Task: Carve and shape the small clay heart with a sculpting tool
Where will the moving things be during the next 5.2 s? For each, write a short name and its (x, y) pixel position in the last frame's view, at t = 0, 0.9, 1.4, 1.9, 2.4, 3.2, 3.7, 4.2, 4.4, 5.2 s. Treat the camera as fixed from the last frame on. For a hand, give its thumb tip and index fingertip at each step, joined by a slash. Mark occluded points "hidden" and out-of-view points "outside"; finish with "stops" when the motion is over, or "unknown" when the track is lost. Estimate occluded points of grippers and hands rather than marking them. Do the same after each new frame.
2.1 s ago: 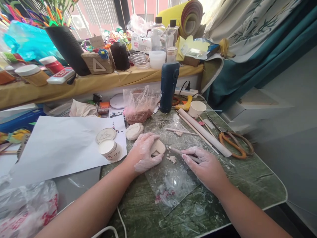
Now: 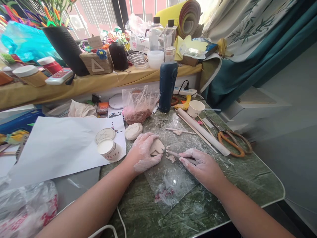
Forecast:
gray sculpting knife: (179, 156) (181, 154) (178, 155) (180, 154) (178, 155) (179, 155) (177, 157) (190, 166) (186, 167) (197, 155)
right hand: (182, 159)/(178, 159) (182, 157)/(179, 157) (181, 159)/(178, 158) (181, 157)/(178, 156) (181, 159)/(178, 157) (180, 158)/(178, 157) (179, 161)/(176, 159) (196, 170)/(186, 163) (197, 176)/(182, 170) (203, 160)/(195, 153)

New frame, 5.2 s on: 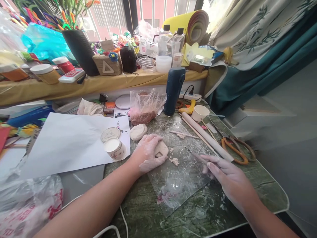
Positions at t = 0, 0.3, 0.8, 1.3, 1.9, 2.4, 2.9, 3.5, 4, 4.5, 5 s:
gray sculpting knife: (200, 159) (183, 143) (182, 146) (181, 149) (180, 150) (178, 152) (179, 149) (177, 151) (177, 150) (177, 149) (176, 153)
right hand: (207, 164)/(198, 157) (185, 148)/(179, 143) (184, 149)/(181, 146) (184, 153)/(177, 148) (184, 154)/(176, 149) (183, 156)/(175, 152) (183, 153)/(176, 149) (181, 155)/(173, 151) (181, 154)/(173, 150) (181, 154)/(174, 149) (181, 157)/(172, 152)

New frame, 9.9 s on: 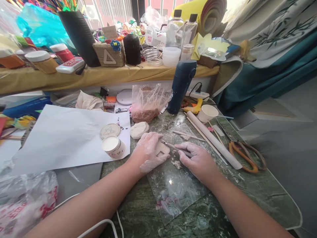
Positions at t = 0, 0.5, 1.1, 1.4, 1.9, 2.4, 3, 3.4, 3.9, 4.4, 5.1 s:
gray sculpting knife: (178, 149) (176, 152) (174, 154) (194, 160) (192, 176) (200, 157) (195, 142) (196, 141) (192, 143) (195, 141) (196, 141)
left hand: (168, 156)/(165, 137) (168, 156)/(165, 137) (166, 155)/(164, 138) (166, 156)/(163, 138) (165, 155)/(163, 137) (163, 156)/(162, 137) (165, 159)/(168, 139) (162, 155)/(162, 134) (166, 158)/(164, 137) (162, 159)/(167, 139) (167, 160)/(170, 145)
right hand: (181, 154)/(174, 148) (180, 158)/(172, 152) (179, 158)/(171, 153) (196, 165)/(189, 158) (203, 187)/(186, 175) (206, 168)/(198, 155) (200, 144)/(195, 140) (199, 144)/(194, 142) (196, 145)/(194, 144) (200, 143)/(198, 143) (202, 141)/(200, 143)

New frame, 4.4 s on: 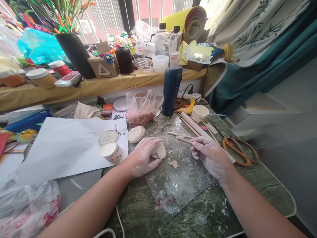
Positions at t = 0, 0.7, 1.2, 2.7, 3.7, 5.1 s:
gray sculpting knife: (188, 141) (189, 140) (190, 141) (187, 145) (183, 153) (181, 159)
left hand: (159, 160)/(163, 141) (164, 161)/(166, 146) (161, 163)/(168, 151) (160, 163)/(161, 163) (161, 163)/(161, 143) (164, 165)/(164, 143)
right hand: (192, 142)/(192, 142) (194, 140)/(193, 142) (196, 141)/(193, 142) (190, 144)/(188, 145) (186, 157)/(177, 150) (182, 161)/(176, 160)

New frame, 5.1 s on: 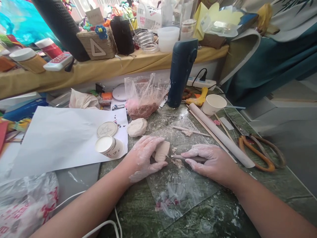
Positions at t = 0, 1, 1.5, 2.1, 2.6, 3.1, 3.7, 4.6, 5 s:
gray sculpting knife: (186, 158) (186, 160) (183, 157) (183, 156) (182, 156) (180, 158) stops
right hand: (187, 161)/(180, 159) (187, 163)/(179, 160) (187, 161)/(179, 158) (187, 160)/(178, 158) (185, 159)/(177, 157) (183, 163)/(174, 160) (183, 162)/(173, 159) (183, 161)/(175, 159) (182, 163)/(172, 159)

